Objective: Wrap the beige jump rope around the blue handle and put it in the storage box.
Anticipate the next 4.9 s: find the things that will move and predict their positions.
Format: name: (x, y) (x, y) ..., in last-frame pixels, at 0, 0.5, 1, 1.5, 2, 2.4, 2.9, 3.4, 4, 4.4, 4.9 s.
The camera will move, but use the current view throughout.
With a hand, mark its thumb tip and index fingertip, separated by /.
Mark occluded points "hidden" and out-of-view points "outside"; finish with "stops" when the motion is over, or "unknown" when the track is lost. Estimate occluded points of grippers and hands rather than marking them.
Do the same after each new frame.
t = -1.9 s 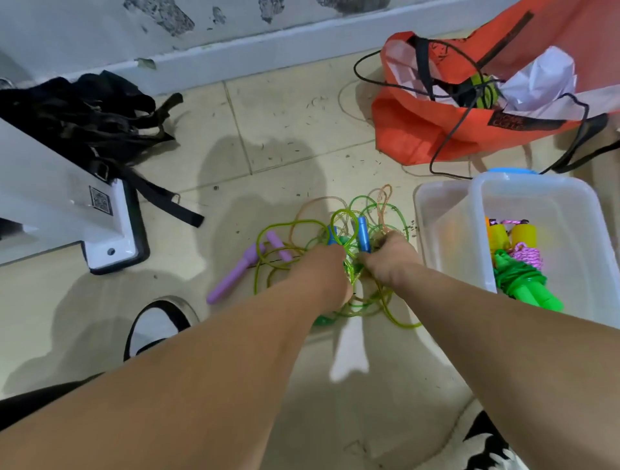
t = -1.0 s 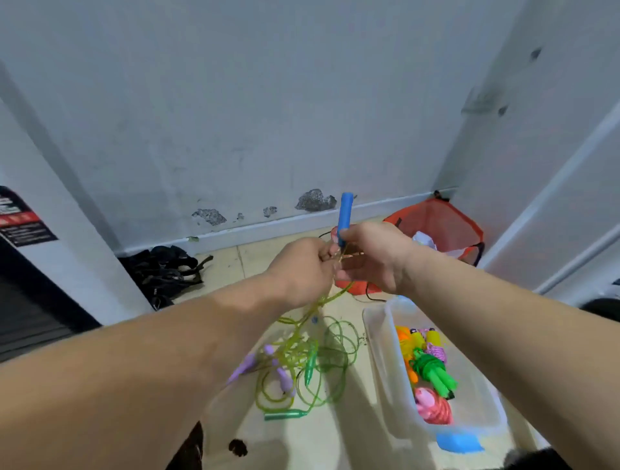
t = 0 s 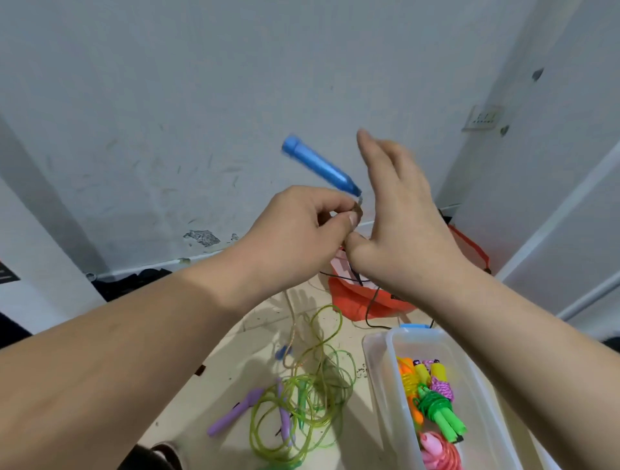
beige jump rope with blue handles: (334, 174) (418, 260) (389, 301) (385, 263) (388, 280) (378, 256) (392, 288) (389, 268) (388, 290) (380, 263) (401, 295)
left hand: (351, 210)/(359, 223) (337, 242)/(346, 235) (316, 203)/(325, 202) (333, 280)/(349, 284) (306, 186)/(319, 186) (343, 293)/(337, 300) (300, 175)/(309, 184) (364, 265)/(342, 270) (305, 174)/(322, 188) (343, 295)/(341, 298) (302, 173)/(314, 172)
right hand: (353, 229)/(359, 144) (408, 189)/(382, 180) (342, 285)/(335, 276) (365, 204)/(356, 205) (348, 220)/(337, 242) (369, 198)/(362, 201) (347, 230)/(343, 250) (372, 192)/(371, 203) (347, 213)/(333, 258) (363, 181)/(357, 212) (351, 222)/(343, 255)

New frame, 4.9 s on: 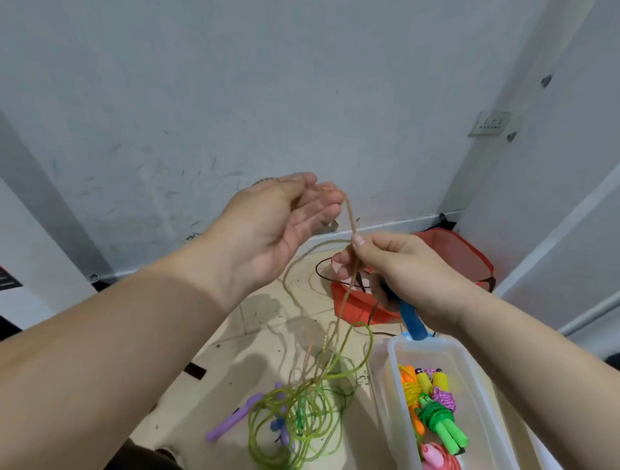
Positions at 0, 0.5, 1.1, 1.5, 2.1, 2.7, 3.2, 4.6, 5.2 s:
beige jump rope with blue handles: (405, 310) (389, 263) (399, 298) (398, 277) (400, 272) (400, 312) (375, 269) (407, 328) (407, 300)
yellow-green jump rope with purple handles: (293, 409) (293, 409) (293, 409) (302, 388) (306, 370) (296, 376) (292, 376) (277, 361) (303, 377)
left hand: (306, 184)/(318, 183) (347, 273)/(339, 293) (327, 182)/(338, 203) (366, 280)/(363, 277) (360, 237)/(357, 245) (327, 222)/(329, 228) (324, 230)/(327, 234) (302, 194)/(306, 202) (319, 204)/(325, 213)
right hand: (354, 234)/(346, 266) (396, 180)/(372, 200) (355, 237)/(353, 244) (368, 216)/(363, 214) (375, 200)/(370, 208) (340, 255)/(347, 263) (340, 265)/(342, 265) (360, 289)/(355, 285) (373, 231)/(365, 244)

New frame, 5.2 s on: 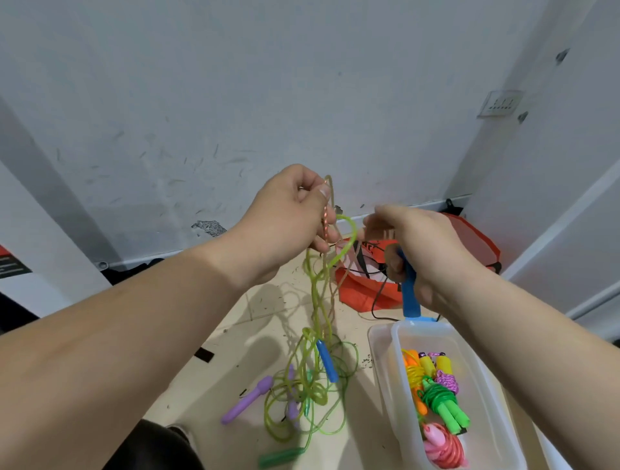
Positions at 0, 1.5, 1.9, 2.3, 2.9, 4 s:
beige jump rope with blue handles: (409, 283) (426, 291) (385, 274) (378, 274) (385, 279) (392, 279)
yellow-green jump rope with purple handles: (305, 359) (297, 339) (301, 334) (294, 329) (297, 332) (308, 341)
left hand: (320, 188)/(326, 197) (314, 192)/(314, 200) (319, 194)/(319, 203) (318, 180)/(322, 191) (331, 195)/(332, 204) (342, 235)/(335, 234)
right hand: (375, 215)/(368, 229) (349, 228)/(367, 255) (349, 227)/(335, 223) (342, 216)/(331, 208) (348, 212)/(330, 226) (360, 202)/(361, 234)

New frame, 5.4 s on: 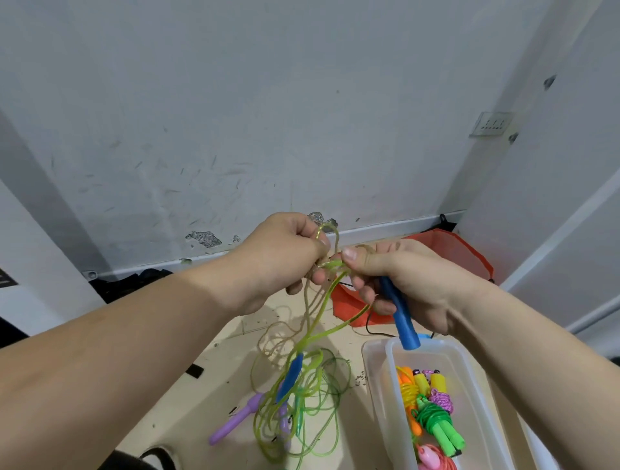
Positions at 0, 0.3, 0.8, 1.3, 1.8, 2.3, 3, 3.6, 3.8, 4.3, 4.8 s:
beige jump rope with blue handles: (397, 308) (376, 260) (396, 310) (391, 299) (382, 300) (388, 283) (383, 311) (362, 271) (358, 271) (356, 275) (348, 259)
yellow-green jump rope with purple handles: (295, 363) (293, 371) (292, 369) (300, 414) stops
left hand: (327, 242)/(326, 249) (340, 246)/(328, 264) (339, 261)/(324, 263) (337, 222)/(342, 239) (316, 209)/(316, 201) (317, 183)/(331, 200) (315, 227)/(316, 235) (303, 200)/(300, 233) (334, 234)/(331, 251) (351, 257)/(352, 262) (329, 221)/(332, 244)
right hand: (338, 254)/(349, 271) (351, 272)/(368, 279) (344, 265)/(339, 268) (354, 237)/(337, 253) (347, 231)/(338, 249) (353, 217)/(344, 233) (334, 241)/(326, 253) (334, 282)/(338, 288) (332, 269)/(332, 294) (327, 300)/(336, 301) (338, 279)/(325, 280)

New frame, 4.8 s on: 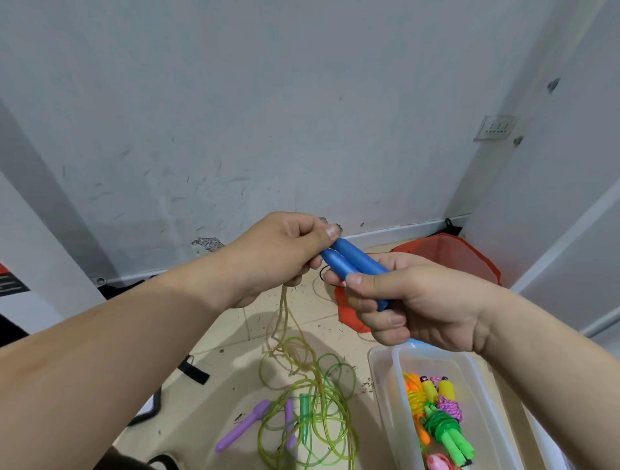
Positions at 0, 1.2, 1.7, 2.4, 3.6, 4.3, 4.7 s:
beige jump rope with blue handles: (353, 264) (364, 304) (368, 245) (353, 279) (377, 226) (346, 272) (381, 230)
left hand: (334, 227)/(337, 249) (356, 284)/(347, 264) (348, 255)/(356, 262) (345, 247)/(338, 250) (368, 255)/(368, 272) (357, 243)/(343, 248) (363, 257)/(364, 283)
right hand: (343, 284)/(330, 285) (375, 316)/(373, 302) (371, 268)/(378, 261) (361, 298)/(378, 279) (378, 254)/(396, 238) (367, 288)/(377, 272) (389, 238)/(401, 239)

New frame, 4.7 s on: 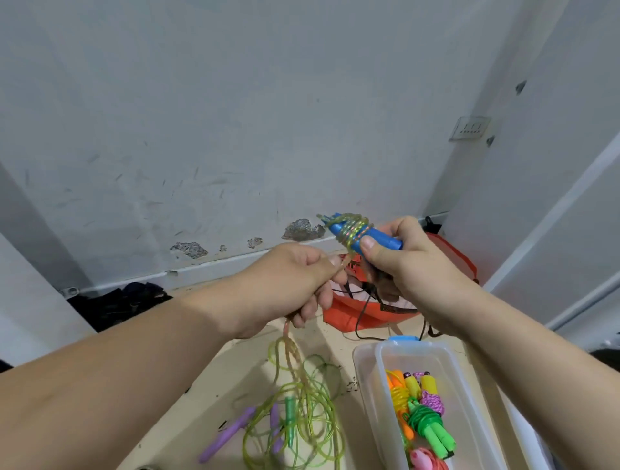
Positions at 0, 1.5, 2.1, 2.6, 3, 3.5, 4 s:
beige jump rope with blue handles: (355, 232) (327, 281) (372, 228) (372, 238) (375, 231) (368, 240) (339, 270)
left hand: (338, 258)/(339, 285) (332, 239)/(310, 249) (332, 306)/(337, 312) (329, 294)/(325, 302) (301, 262)/(314, 238) (369, 279)/(355, 300) (333, 237)/(329, 240)
right hand: (363, 239)/(375, 240) (343, 255)/(355, 266) (397, 216)/(396, 230) (391, 227)/(388, 237) (398, 220)/(395, 228) (390, 224)/(390, 234) (357, 241)/(360, 254)

